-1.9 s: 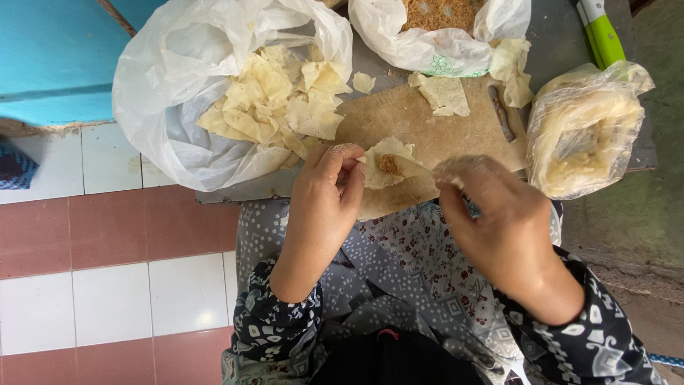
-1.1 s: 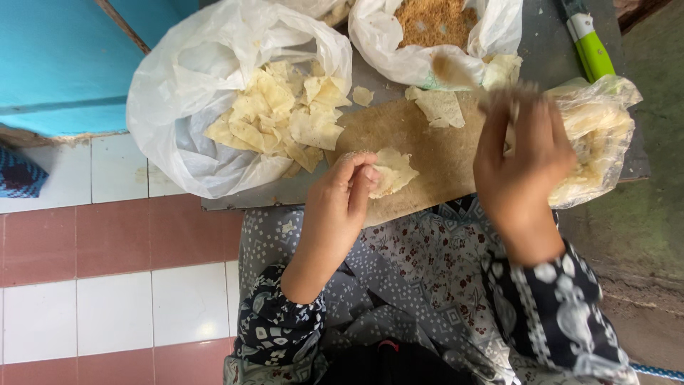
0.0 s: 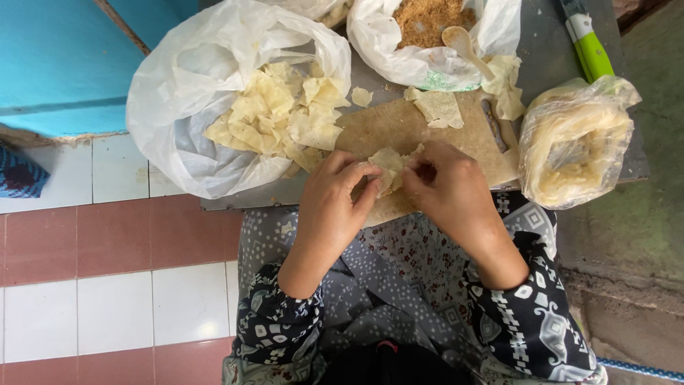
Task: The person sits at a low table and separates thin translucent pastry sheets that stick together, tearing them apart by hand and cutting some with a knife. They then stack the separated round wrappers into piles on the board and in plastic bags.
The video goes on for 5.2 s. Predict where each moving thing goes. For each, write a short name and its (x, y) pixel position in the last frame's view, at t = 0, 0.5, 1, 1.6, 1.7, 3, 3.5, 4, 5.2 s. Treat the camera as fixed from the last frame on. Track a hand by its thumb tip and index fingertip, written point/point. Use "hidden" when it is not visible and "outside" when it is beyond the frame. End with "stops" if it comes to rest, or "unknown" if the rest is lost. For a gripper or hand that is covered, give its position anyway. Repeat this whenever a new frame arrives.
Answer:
left hand: (377, 181)/(375, 172) (376, 183)/(368, 178) (357, 201)/(365, 188) (356, 190)/(366, 181) (360, 190)/(366, 181) (367, 192)/(370, 178) (374, 171)/(369, 166) (374, 177)/(373, 162) (372, 174)/(376, 137)
right hand: (407, 171)/(416, 164) (395, 174)/(397, 154) (411, 207)/(397, 188) (396, 190)/(398, 177) (389, 199)/(395, 182) (390, 176)/(398, 168) (390, 183)/(396, 172) (402, 183)/(400, 163) (386, 170)/(393, 145)

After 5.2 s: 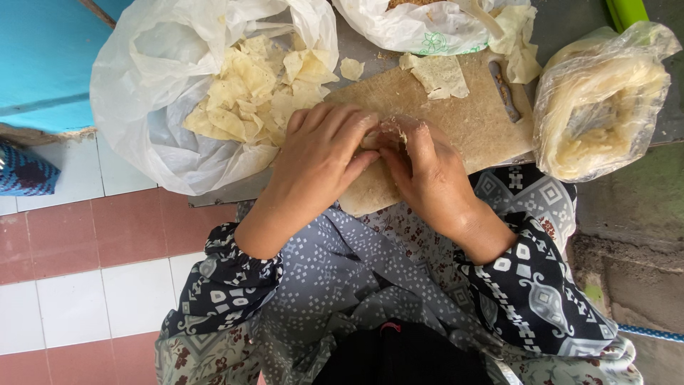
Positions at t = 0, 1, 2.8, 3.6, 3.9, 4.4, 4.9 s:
thin pale pastry sheet: hidden hidden hidden hidden hidden (296, 51) (278, 39)
left hand: (370, 155)/(371, 114) (371, 142)/(380, 89) (177, 92)/(114, 71) (243, 103)/(232, 83) (199, 95)/(198, 81) (204, 91)/(206, 72) (194, 88)/(155, 48)

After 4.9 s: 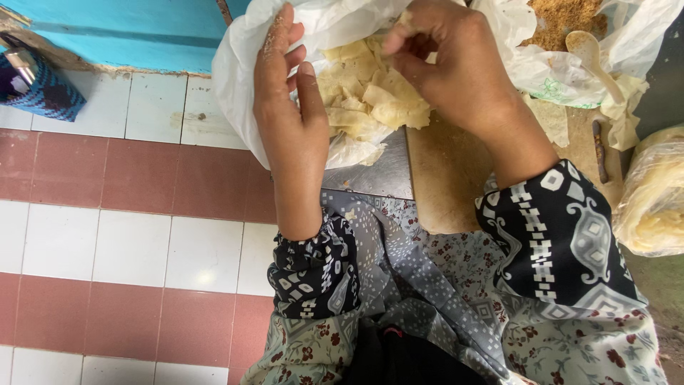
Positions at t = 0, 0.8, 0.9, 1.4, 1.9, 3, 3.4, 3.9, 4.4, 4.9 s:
green-handled knife: outside outside outside outside outside outside outside (505, 193) (498, 180) (508, 221)
thin pale pastry sheet: (398, 43) (371, 57) (376, 59) (423, 104) (514, 161) (533, 176) (530, 173) (537, 178) stops
left hand: (306, 67)/(290, 20) (378, 74)/(374, 39) (383, 78)/(372, 46) (392, 106)/(386, 79) (463, 146)/(464, 120) (478, 141)/(481, 71) (451, 156)/(435, 145) (437, 153)/(429, 151) (460, 184)/(455, 155) (461, 180)/(459, 153)
right hand: (394, 59)/(392, 49) (393, 64)/(389, 36) (402, 62)/(406, 29) (450, 85)/(456, 57) (512, 149)/(516, 107) (675, 77)/outside outside (507, 223)/(528, 214) (499, 209)/(520, 205) (504, 243)/(528, 239)

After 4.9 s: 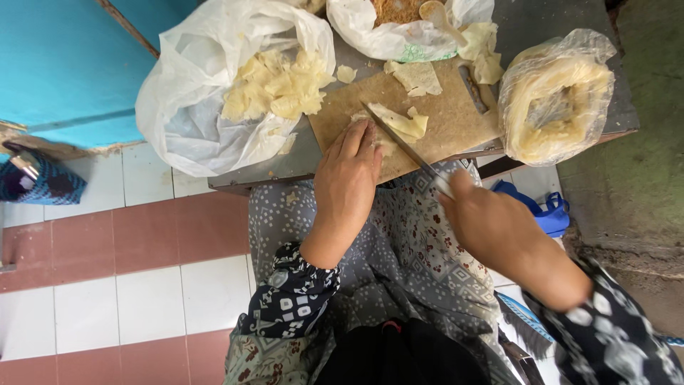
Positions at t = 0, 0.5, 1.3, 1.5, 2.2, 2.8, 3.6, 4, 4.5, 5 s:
green-handled knife: (430, 172) (399, 140) (410, 82) (407, 72) (463, 81) (398, 159) (387, 141) (405, 172) (621, 41) (593, 25)
cut piece of pastry sheet: hidden hidden hidden hidden hidden hidden hidden hidden (354, 132) (361, 146)
left hand: (380, 149)/(371, 127) (340, 141)/(343, 132) (389, 116)/(384, 89) (374, 124)/(364, 116) (363, 114)/(353, 113) (355, 115)/(341, 110) (379, 159)/(361, 116) (382, 157)/(362, 115) (345, 123)/(345, 108) (351, 140)/(340, 124)
right hand: (438, 194)/(459, 185) (409, 163)/(427, 157) (412, 130)/(416, 110) (405, 124)/(410, 105) (429, 114)/(443, 105) (404, 186)/(429, 180) (391, 165)/(415, 163) (409, 195)/(433, 196) (581, 62)/(609, 64) (557, 35)/(572, 22)

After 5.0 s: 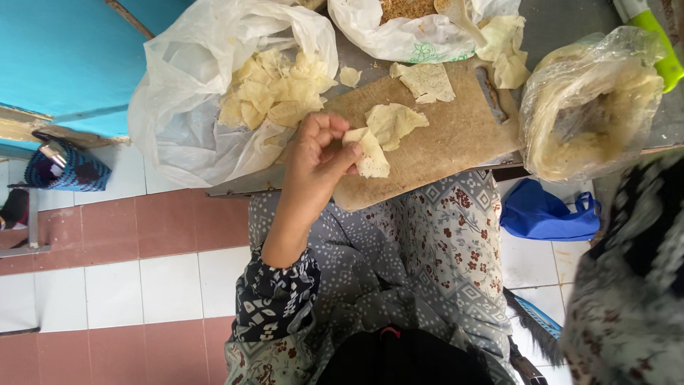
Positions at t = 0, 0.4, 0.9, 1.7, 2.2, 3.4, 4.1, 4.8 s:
thin pale pastry sheet: (395, 123) (377, 116) (356, 169) (376, 144) (376, 144) (376, 144) (376, 144) (384, 142)
cut piece of pastry sheet: (367, 152) (334, 181) (350, 169) hidden hidden hidden hidden hidden
small brown spreading stick: (491, 94) (491, 94) (491, 94) (577, 113) (630, 124) (573, 151) (476, 89) (476, 89)
left hand: (356, 145)/(345, 128) (319, 177)/(318, 146) (348, 166)/(350, 150) (352, 145)/(342, 130) (349, 151)/(344, 145) (525, 168)/(520, 127) (356, 150)/(339, 140) (371, 146)/(362, 147)
right hand: (597, 27)/(617, 12) (389, 134)/(380, 111) (354, 175)/(347, 145) (467, 68)/(463, 65) (629, 133)/(603, 118) (575, 177)/(560, 149) (416, 151)/(391, 122) (485, 136)/(457, 100)

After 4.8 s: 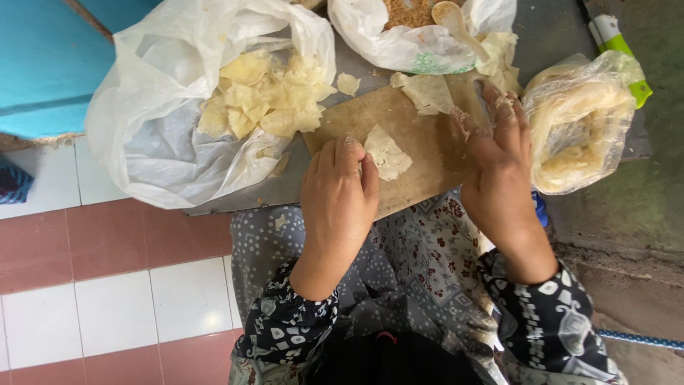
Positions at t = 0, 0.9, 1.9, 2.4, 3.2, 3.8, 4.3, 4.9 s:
small pale plastic spoon: (458, 28) (458, 31) (452, 54) (445, 14) (439, 106) (409, 163) (436, 39) (437, 21)
left hand: (367, 157)/(359, 159) (367, 162)/(360, 159) (361, 160)/(358, 158) (358, 159)/(354, 156) (364, 158)/(358, 154) (365, 158)/(362, 151) (377, 160)/(373, 153) (366, 167)/(364, 162)
right hand: (478, 148)/(453, 112) (477, 45)/(486, 35) (489, 65)/(486, 61) (466, 9)/(464, 12) (479, 111)/(476, 107) (460, 230)/(441, 211) (466, 90)/(462, 76) (400, 171)/(411, 164)

